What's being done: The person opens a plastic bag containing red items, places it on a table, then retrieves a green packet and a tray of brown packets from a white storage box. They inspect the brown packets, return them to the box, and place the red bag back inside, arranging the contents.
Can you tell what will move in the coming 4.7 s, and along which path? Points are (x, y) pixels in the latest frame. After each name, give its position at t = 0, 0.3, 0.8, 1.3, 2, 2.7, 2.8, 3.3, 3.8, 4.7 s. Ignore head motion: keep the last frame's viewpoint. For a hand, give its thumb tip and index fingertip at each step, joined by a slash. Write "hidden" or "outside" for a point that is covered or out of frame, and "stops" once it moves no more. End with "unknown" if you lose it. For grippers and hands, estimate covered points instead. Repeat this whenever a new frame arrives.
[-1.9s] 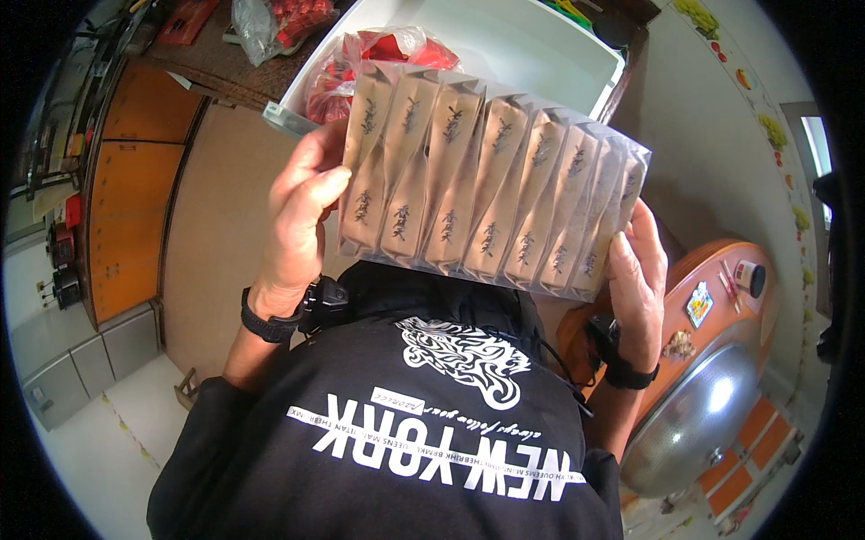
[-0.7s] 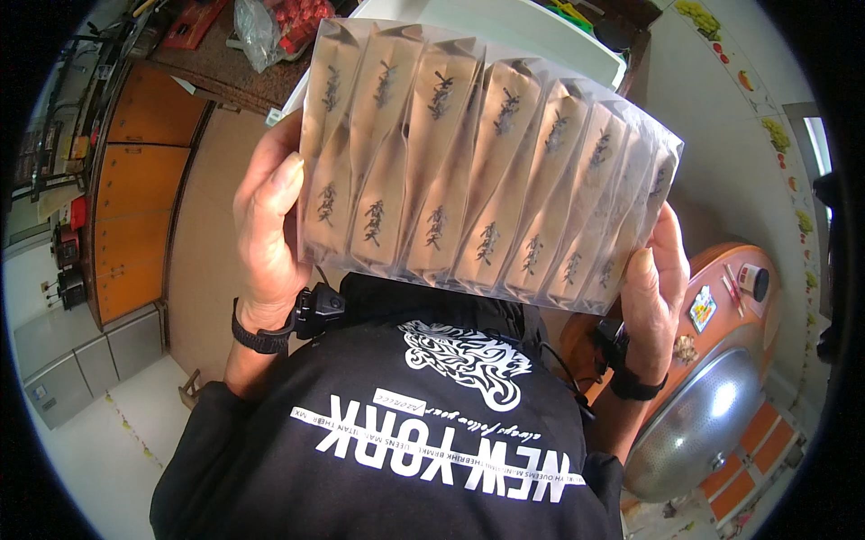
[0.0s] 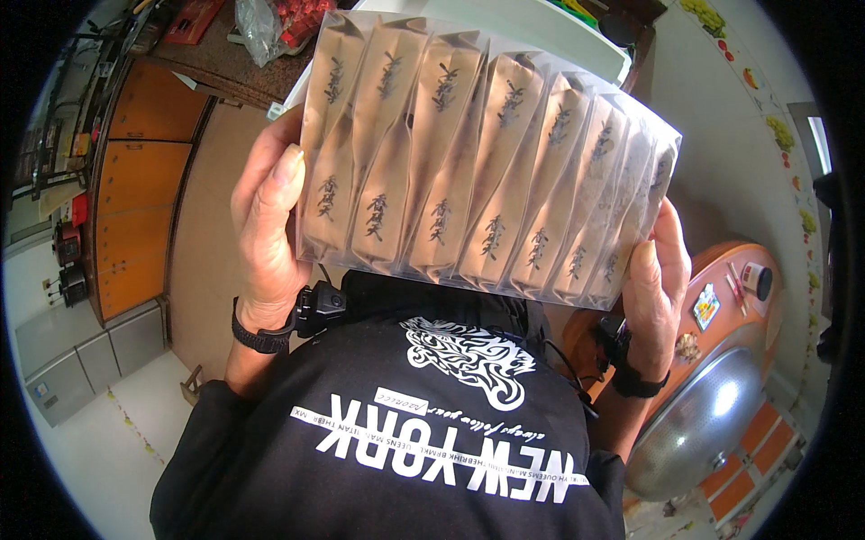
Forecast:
clear tray of brown packets: (484, 159) (477, 159) (484, 164) (470, 164) (483, 168) (469, 154) (465, 160) (468, 181) (471, 177) (524, 145)
left hand: (281, 155)/(314, 107) (274, 153)/(309, 108) (281, 158)/(316, 110) (265, 155)/(302, 108) (280, 156)/(314, 115) (225, 145)/(296, 88) (214, 146)/(295, 87) (250, 133)/(316, 91) (279, 195)/(307, 97) (349, 228)/(365, 151)
right hand: (642, 242)/(639, 177) (638, 241)/(635, 175) (636, 245)/(635, 175) (626, 249)/(628, 172) (621, 257)/(635, 171) (580, 270)/(645, 189) (579, 260)/(647, 182) (611, 242)/(640, 191) (610, 219)/(655, 184) (704, 150)/(643, 115)

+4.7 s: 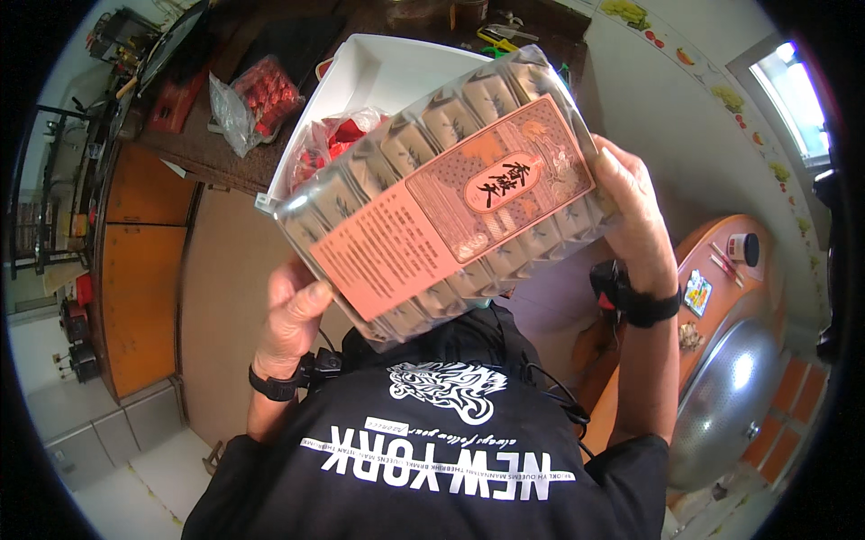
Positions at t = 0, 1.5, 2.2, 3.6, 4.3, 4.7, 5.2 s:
clear tray of brown packets: (443, 202) (429, 168) (409, 161) (391, 161) (389, 164) (381, 165) (362, 174)
left hand: (323, 291)/(333, 229) (293, 191)/(312, 157) (285, 174)/(312, 144) (269, 177)/(292, 137) (274, 189)/(295, 149) (277, 206)/(303, 159) (259, 186)/(286, 152)
right hand: (600, 154)/(552, 141) (577, 165)/(550, 151) (562, 165)/(538, 150) (539, 158)/(523, 151) (547, 150)/(530, 142) (550, 136)/(530, 122) (498, 162)/(511, 131)

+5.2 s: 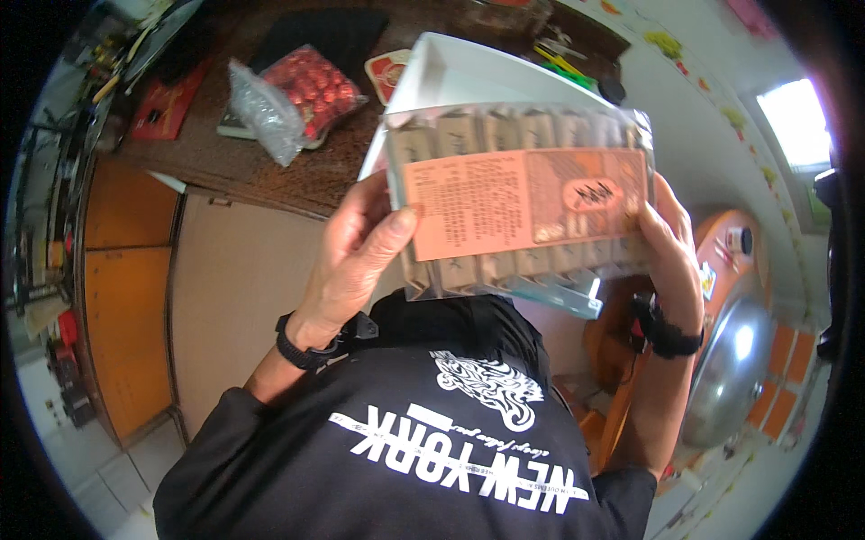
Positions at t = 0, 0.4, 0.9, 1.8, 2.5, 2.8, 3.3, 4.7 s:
clear tray of brown packets: (520, 202) (591, 136) (599, 113) (545, 93) (518, 106) (503, 106) (492, 108) (500, 111)
left hand: (409, 213)/(406, 166) (382, 206)/(374, 163) (391, 203)/(373, 167) (416, 211)/(402, 176) (419, 212)/(410, 184) (422, 213)/(412, 183) (425, 214)/(415, 186) (291, 108)/(276, 88)
right hand: (643, 204)/(624, 165) (698, 179)/(678, 156) (681, 144)/(688, 143) (595, 120)/(643, 91) (582, 118)/(594, 117) (562, 121)/(561, 133) (539, 138)/(544, 150) (619, 212)/(616, 183)

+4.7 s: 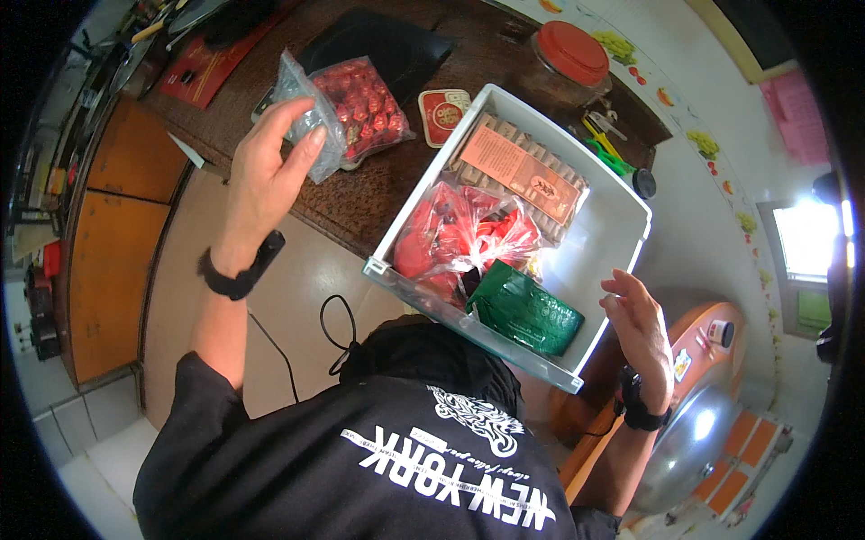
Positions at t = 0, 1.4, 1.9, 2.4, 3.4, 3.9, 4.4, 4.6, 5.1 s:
small red and cream pouch: (445, 116) (406, 97) (437, 89) (455, 88) (408, 256) (372, 271) (371, 277) (365, 287) (379, 365)
left hand: (324, 135)/(313, 105) (406, 85)/(402, 83) (433, 65)/(418, 74) (426, 50)/(425, 64) (388, 212)/(388, 220) (351, 224)/(341, 232) (332, 225)/(328, 235) (318, 240)/(314, 250) (285, 321)/(285, 330)
right hand: (608, 301)/(612, 272) (586, 366)/(606, 343) (584, 359)/(601, 334) (553, 317)/(575, 277) (436, 256)/(443, 248) (667, 469)/(737, 389) (698, 527)/(746, 484) (722, 500)/(760, 464) (767, 451)/(788, 431)

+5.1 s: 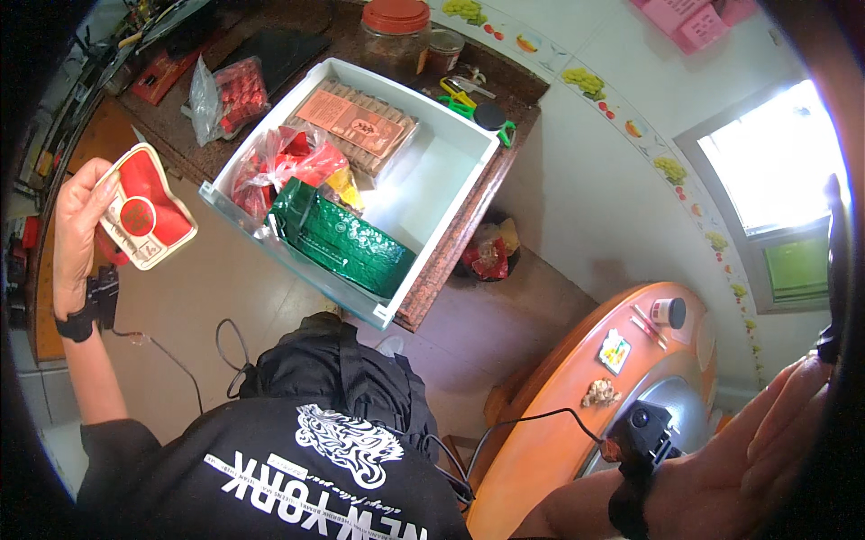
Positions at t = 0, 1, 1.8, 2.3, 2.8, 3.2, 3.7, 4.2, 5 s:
small red and cream pouch: (142, 209) (206, 369) (204, 369) (195, 357) (205, 365) (194, 332) (192, 319) (203, 314) (197, 314)
left hand: (111, 178)/(113, 192) (190, 344)/(188, 352) (197, 335)/(200, 338) (191, 325)/(189, 332) (196, 330)/(194, 335) (197, 291)/(202, 304) (172, 273)/(183, 281) (178, 313)/(205, 286) (182, 300)/(200, 298)
right hand: (759, 415)/(792, 372) (229, 350)/(244, 335) (220, 354)/(221, 337) (211, 341)/(212, 327) (219, 347)/(220, 338) (224, 357)/(229, 347) (229, 338)/(230, 327) (237, 322)/(240, 312) (240, 356)/(244, 350)

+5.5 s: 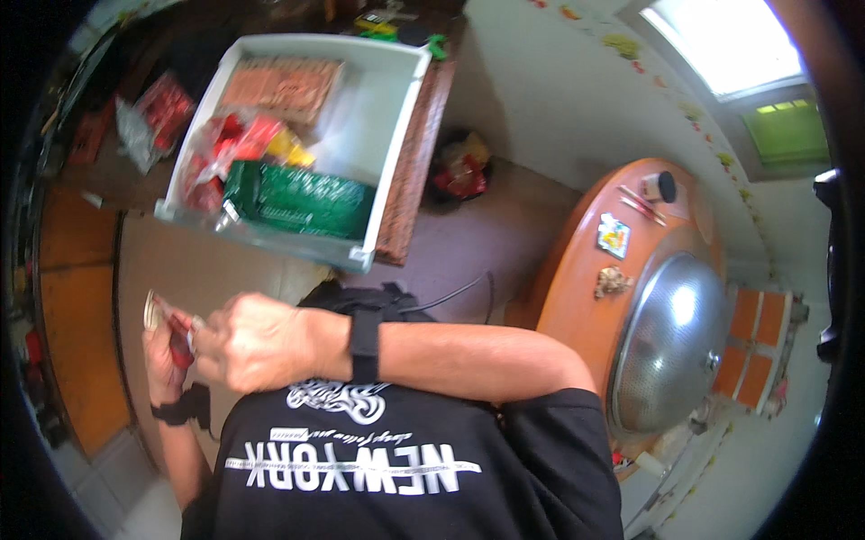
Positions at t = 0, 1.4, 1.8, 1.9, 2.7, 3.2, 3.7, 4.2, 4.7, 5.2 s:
small red and cream pouch: (173, 332) (171, 337) (180, 339) (170, 346) (155, 347) (171, 361) (184, 372) (194, 382) stops
left hand: (160, 314)/(176, 310) (155, 327)/(164, 320) (173, 332)/(182, 320) (163, 336)/(174, 326) (161, 341)/(171, 334) (168, 337)/(177, 327) (176, 361)/(184, 355) (169, 370)/(185, 370) (167, 371)/(182, 373) (175, 371)/(191, 365)
right hand: (229, 372)/(228, 357) (222, 363)/(229, 351) (216, 345)/(195, 331) (207, 348)/(188, 336) (203, 365)/(191, 348) (171, 402)/(162, 383) (187, 513)/(191, 498) (168, 518)/(164, 501) (190, 531)/(168, 516) outside

